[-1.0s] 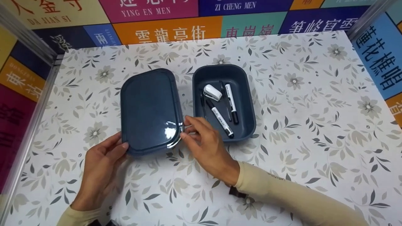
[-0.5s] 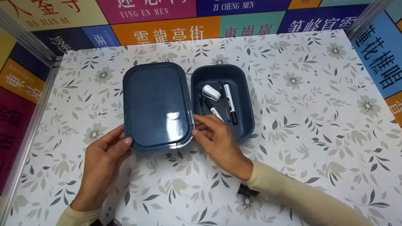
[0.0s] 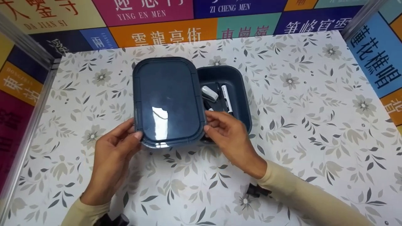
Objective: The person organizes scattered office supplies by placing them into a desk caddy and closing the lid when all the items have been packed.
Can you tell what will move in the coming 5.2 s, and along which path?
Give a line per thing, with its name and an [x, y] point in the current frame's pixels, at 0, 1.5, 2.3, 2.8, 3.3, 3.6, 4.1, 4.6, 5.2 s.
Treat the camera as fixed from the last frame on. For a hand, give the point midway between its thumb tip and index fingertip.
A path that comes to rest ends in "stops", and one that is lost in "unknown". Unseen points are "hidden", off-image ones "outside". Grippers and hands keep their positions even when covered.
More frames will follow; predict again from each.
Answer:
dark blue plastic lid: [168, 102] [216, 95] [225, 90] [223, 91] [224, 88] [222, 84] [219, 84] [219, 89] [222, 94]
left hand: [144, 123] [190, 118] [202, 110] [218, 89] [228, 68] [229, 70] [217, 75] [205, 78] [202, 86]
right hand: [208, 118] [253, 105] [260, 91] [255, 91] [245, 92] [231, 99] [217, 107] [232, 96] [256, 88]

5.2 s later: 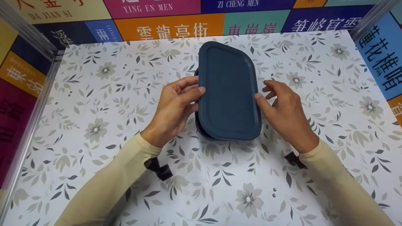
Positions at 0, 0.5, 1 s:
left hand: [209, 82] [205, 83] [202, 89]
right hand: [263, 86] [258, 91] [255, 92]

